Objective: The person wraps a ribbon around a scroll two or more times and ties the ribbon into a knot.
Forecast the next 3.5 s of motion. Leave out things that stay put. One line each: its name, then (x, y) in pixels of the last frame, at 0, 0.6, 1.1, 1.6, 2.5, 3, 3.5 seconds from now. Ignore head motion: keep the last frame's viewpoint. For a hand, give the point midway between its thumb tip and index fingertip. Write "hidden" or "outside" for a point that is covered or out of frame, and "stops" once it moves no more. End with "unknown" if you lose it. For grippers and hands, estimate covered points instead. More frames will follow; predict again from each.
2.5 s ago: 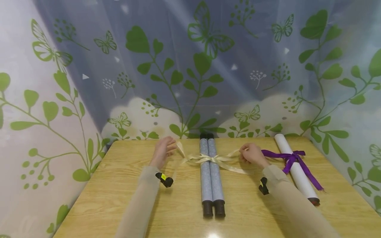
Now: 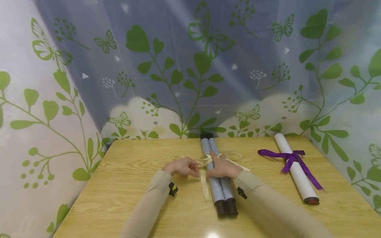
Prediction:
gray double scroll with dark ends: (217, 175) (242, 173) (254, 174) (269, 174) (289, 175) (300, 175) (306, 174)
cream ribbon: (210, 159) (229, 161) (241, 161) (255, 160) (273, 161) (282, 161) (287, 161)
white scroll with purple bow: (295, 167) (295, 167) (295, 167) (295, 167) (305, 166) (314, 167) (321, 166)
left hand: (198, 172) (199, 172) (198, 168) (194, 166) stops
right hand: (209, 160) (232, 159) (244, 159) (258, 159) (276, 160) (285, 160) (291, 160)

